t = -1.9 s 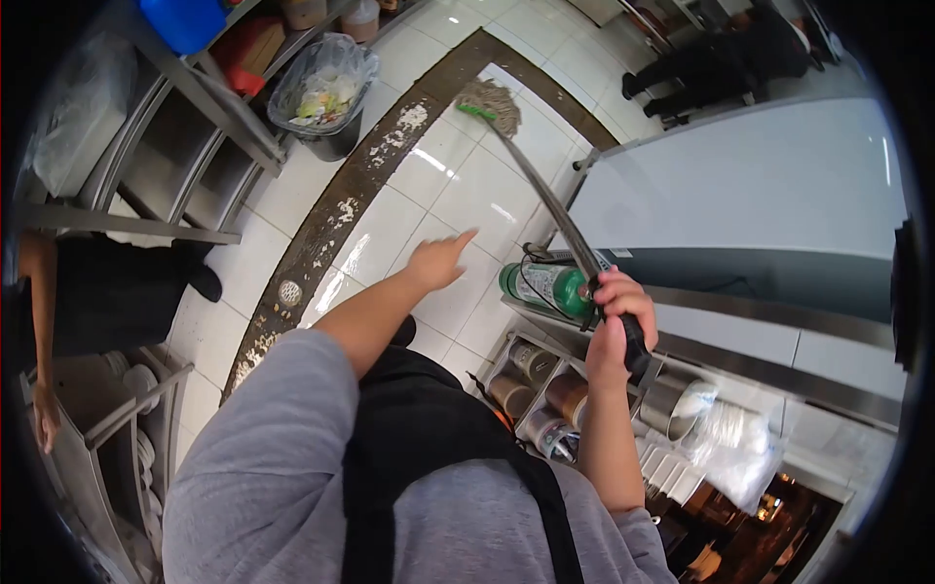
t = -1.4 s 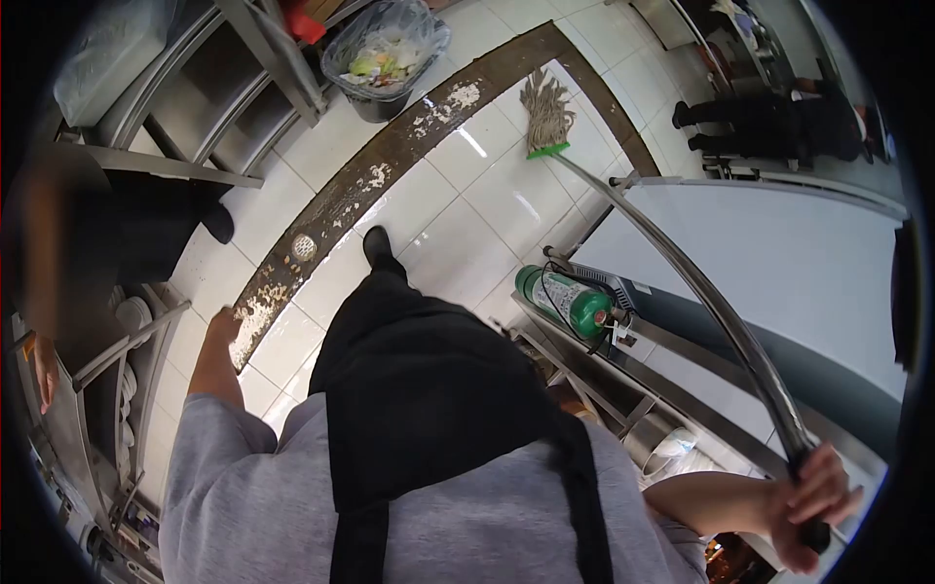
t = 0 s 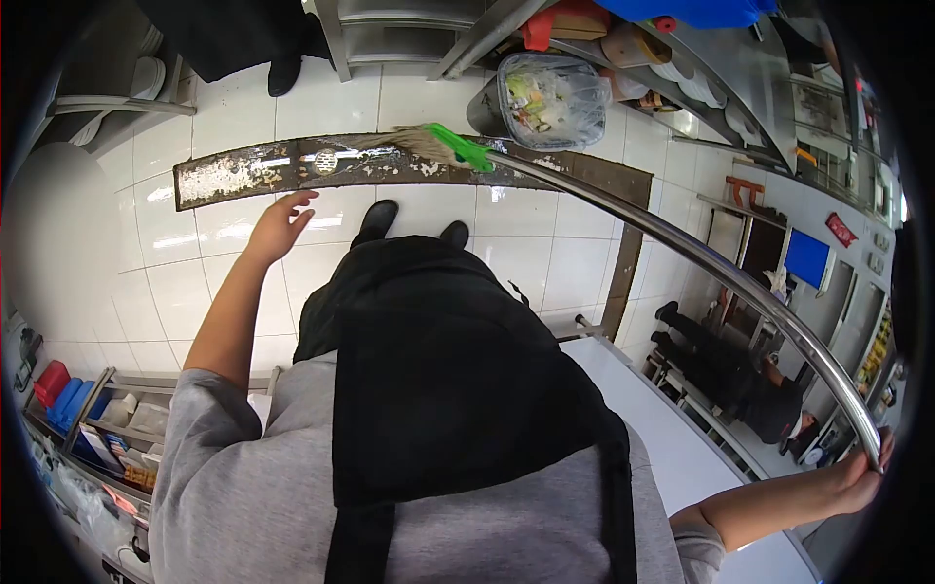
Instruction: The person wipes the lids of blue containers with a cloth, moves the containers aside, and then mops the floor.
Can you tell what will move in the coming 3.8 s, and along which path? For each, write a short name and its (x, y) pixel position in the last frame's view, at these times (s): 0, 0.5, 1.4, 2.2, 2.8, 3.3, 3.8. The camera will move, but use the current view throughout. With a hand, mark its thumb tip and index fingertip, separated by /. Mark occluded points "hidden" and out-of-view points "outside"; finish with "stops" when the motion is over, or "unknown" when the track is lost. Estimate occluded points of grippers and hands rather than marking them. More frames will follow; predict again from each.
string mop with green clamp and metal handle: (665, 234) (658, 233) (680, 201) (688, 220) (671, 215) (702, 177) (707, 149)
left hand: (312, 210)/(315, 191) (530, 219)/(535, 208) (657, 210)/(646, 200) (671, 217)/(658, 216) (615, 205)/(612, 199) (467, 86)/(455, 69) unknown

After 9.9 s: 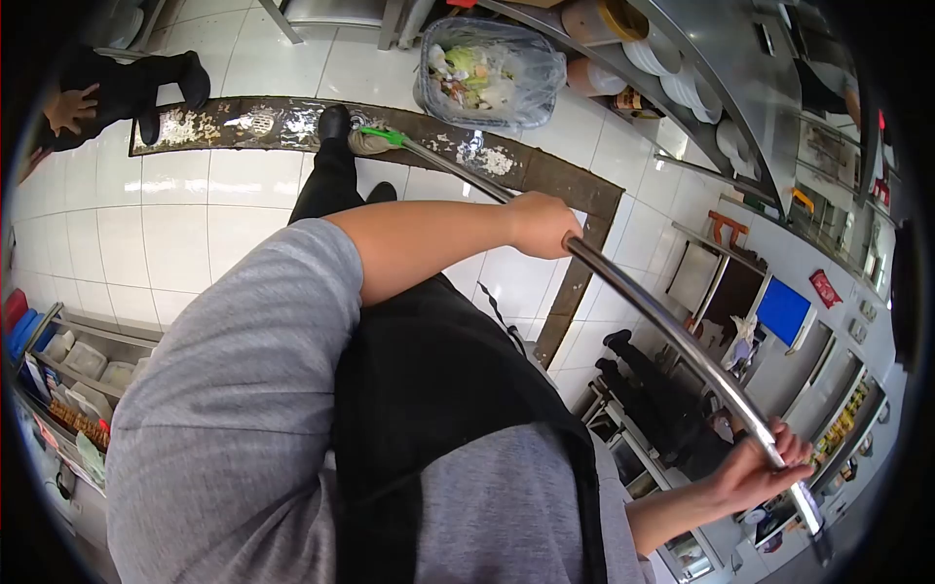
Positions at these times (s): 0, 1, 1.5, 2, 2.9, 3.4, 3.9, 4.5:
string mop with green clamp and metal handle: (584, 253) (571, 206) (587, 101) (625, 108) (699, 161) (693, 213) (736, 160) (672, 142)
left hand: (570, 248)/(555, 244) (385, 152)/(374, 122) (173, 81)/(163, 80) unknown
right hand: (808, 474)/(790, 470) (870, 415)/(827, 418) unknown

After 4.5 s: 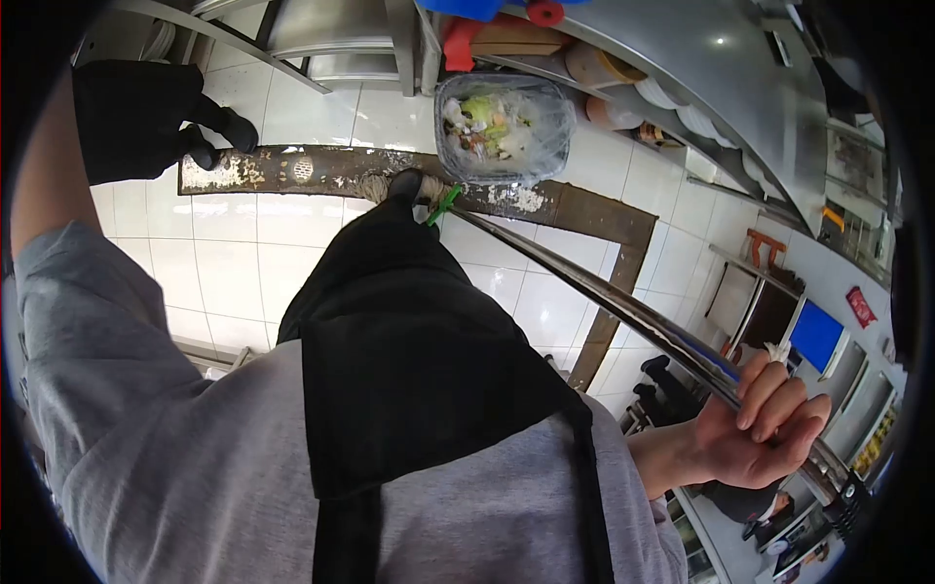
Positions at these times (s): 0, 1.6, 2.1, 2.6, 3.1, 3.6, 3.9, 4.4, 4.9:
string mop with green clamp and metal handle: (584, 282) (394, 274) (437, 280) (458, 283) (469, 285) (457, 308) (292, 376) (118, 464) (96, 471)
right hand: (820, 431)/(785, 433) outside unknown

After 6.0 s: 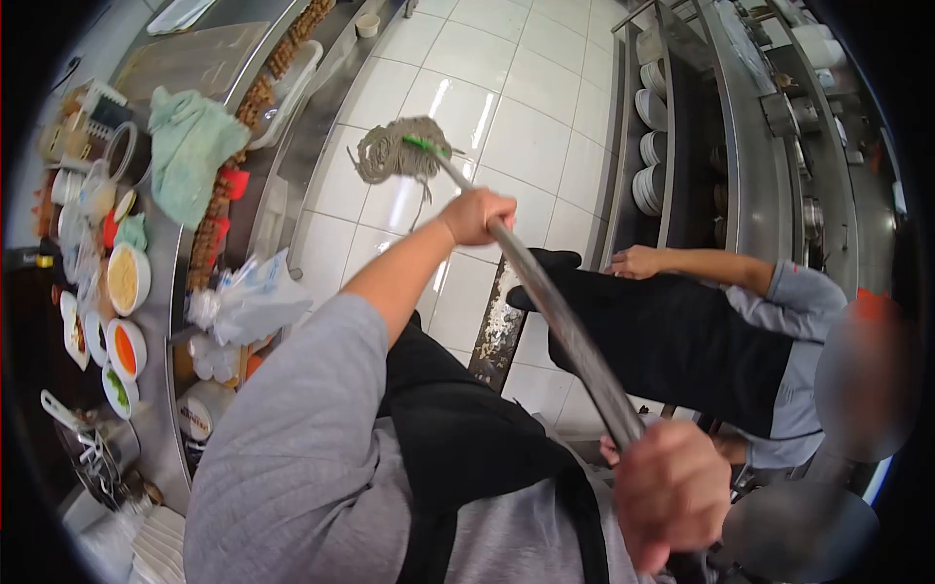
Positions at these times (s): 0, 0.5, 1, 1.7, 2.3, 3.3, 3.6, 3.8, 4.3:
string mop with green clamp and metal handle: (519, 260) (485, 65) (475, 147) (461, 381) (582, 366) (676, 378) (675, 341) (663, 336) (631, 412)
left hand: (510, 221)/(499, 218) (481, 69)/(482, 63) (445, 155)/(443, 140) (418, 403)/(408, 406) (521, 329)/(509, 328) (644, 356)/(645, 347) (643, 323)/(637, 316) (628, 314)/(617, 308) (568, 394)/(562, 385)
right hand: (625, 561)/(650, 525) (506, 107)/(511, 105) (701, 270)/(688, 273) (592, 285)/(583, 311) (822, 386)/(827, 361) (757, 506)/(766, 504) (764, 461)/(765, 463) (771, 450)/(772, 452) (803, 430)/(809, 417)

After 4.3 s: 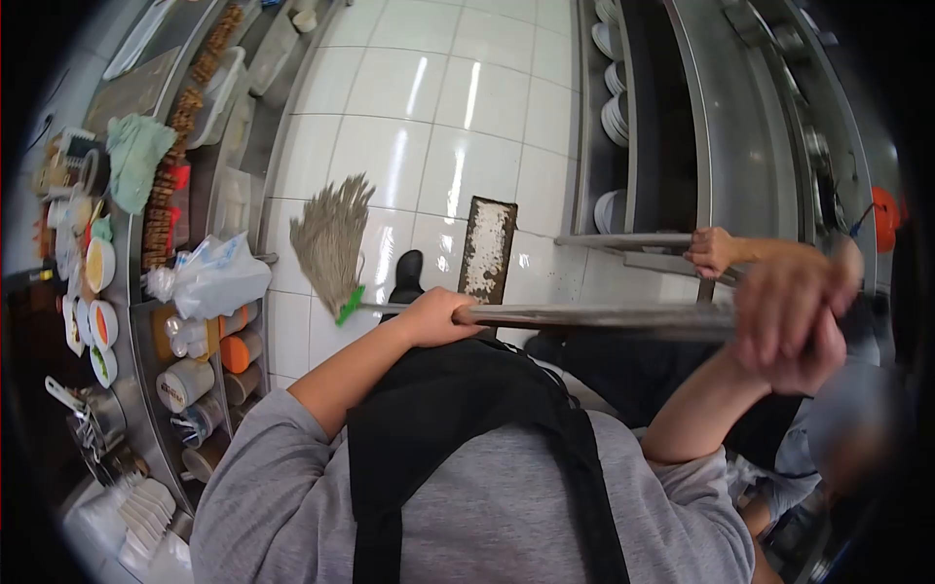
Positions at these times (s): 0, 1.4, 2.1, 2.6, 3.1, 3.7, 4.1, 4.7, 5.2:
string mop with green clamp and metal handle: (497, 315) outside outside outside outside outside outside outside outside
left hand: (476, 321)/(468, 310) outside outside outside outside outside outside outside outside
right hand: (830, 315)/(836, 286) outside outside outside unknown

